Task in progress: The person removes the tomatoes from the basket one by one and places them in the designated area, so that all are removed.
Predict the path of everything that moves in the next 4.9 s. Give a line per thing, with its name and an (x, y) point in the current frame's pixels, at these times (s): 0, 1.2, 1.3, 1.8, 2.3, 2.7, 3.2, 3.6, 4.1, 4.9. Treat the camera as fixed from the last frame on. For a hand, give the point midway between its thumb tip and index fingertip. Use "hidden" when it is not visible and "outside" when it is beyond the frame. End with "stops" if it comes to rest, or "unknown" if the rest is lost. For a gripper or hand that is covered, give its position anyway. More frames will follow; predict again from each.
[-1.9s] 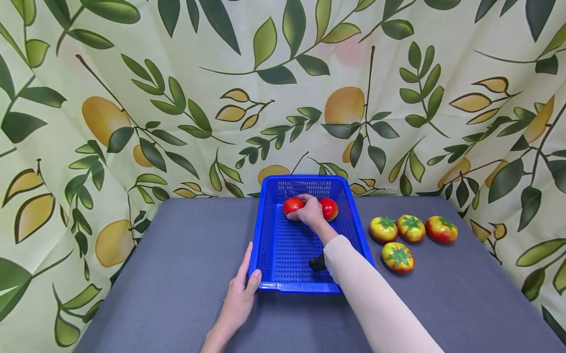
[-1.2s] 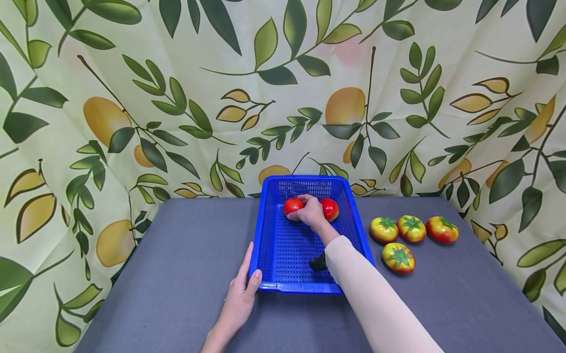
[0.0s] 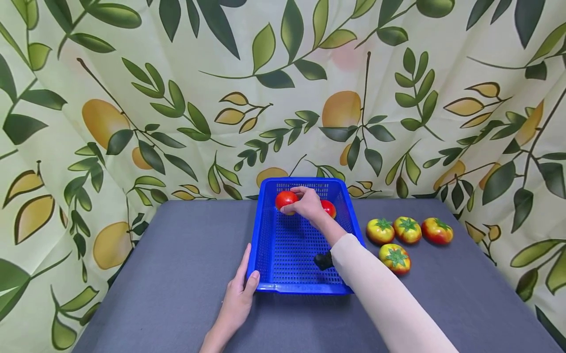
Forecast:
red and yellow tomato: (287, 202) (298, 201) (301, 204) (311, 208) (327, 220) (347, 234) (373, 241) (389, 241) (402, 248) (433, 257)
right hand: (289, 200) (298, 200) (302, 203) (312, 207) (329, 219) (351, 232) (378, 237) (398, 237) (413, 242) (443, 250)

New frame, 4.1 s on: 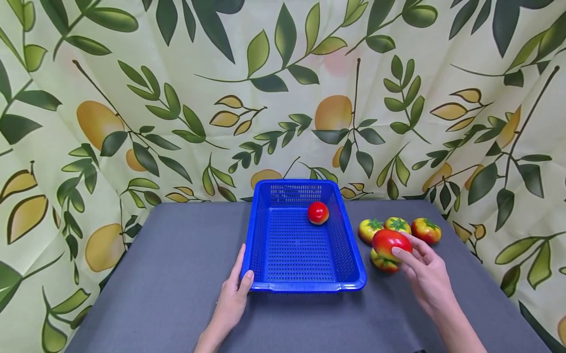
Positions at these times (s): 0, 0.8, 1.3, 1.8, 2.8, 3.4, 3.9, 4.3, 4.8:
red and yellow tomato: (392, 246) (421, 254) (427, 257) (422, 255) (419, 258) (413, 255) stops
right hand: (402, 240) (430, 248) (432, 252) (429, 252) (426, 255) (424, 255) (424, 255) (425, 253) (428, 251)

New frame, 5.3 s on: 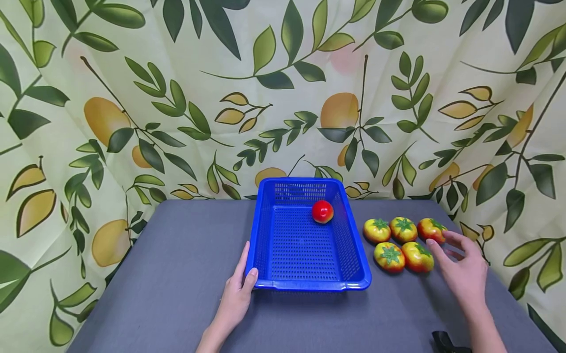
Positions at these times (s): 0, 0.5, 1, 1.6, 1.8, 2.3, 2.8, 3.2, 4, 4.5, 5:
red and yellow tomato: (323, 212) (323, 212) (323, 212) (323, 212) (322, 211) (318, 211) (321, 212) (320, 213) (311, 214) (307, 213) (309, 204)
right hand: (438, 240) (361, 228) (338, 213) (324, 207) (322, 206) (320, 205) (320, 205) (319, 205) (310, 214) (307, 211) (310, 200)

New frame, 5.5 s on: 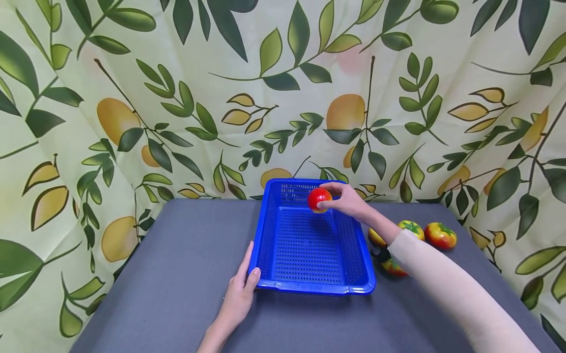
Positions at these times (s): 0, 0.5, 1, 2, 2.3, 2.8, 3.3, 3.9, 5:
red and yellow tomato: (320, 200) (328, 207) (336, 218) (343, 227) (347, 222) (358, 222) (366, 223) (384, 229) (461, 256)
right hand: (322, 197) (331, 204) (338, 216) (344, 222) (349, 219) (361, 217) (370, 220) (388, 223) (467, 254)

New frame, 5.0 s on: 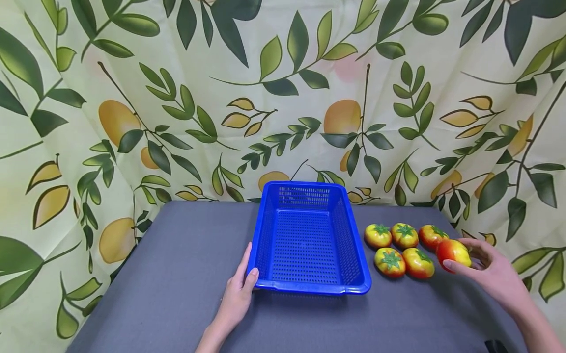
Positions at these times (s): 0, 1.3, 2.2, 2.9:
right hand: (459, 254) (464, 259) (467, 257) (478, 257)

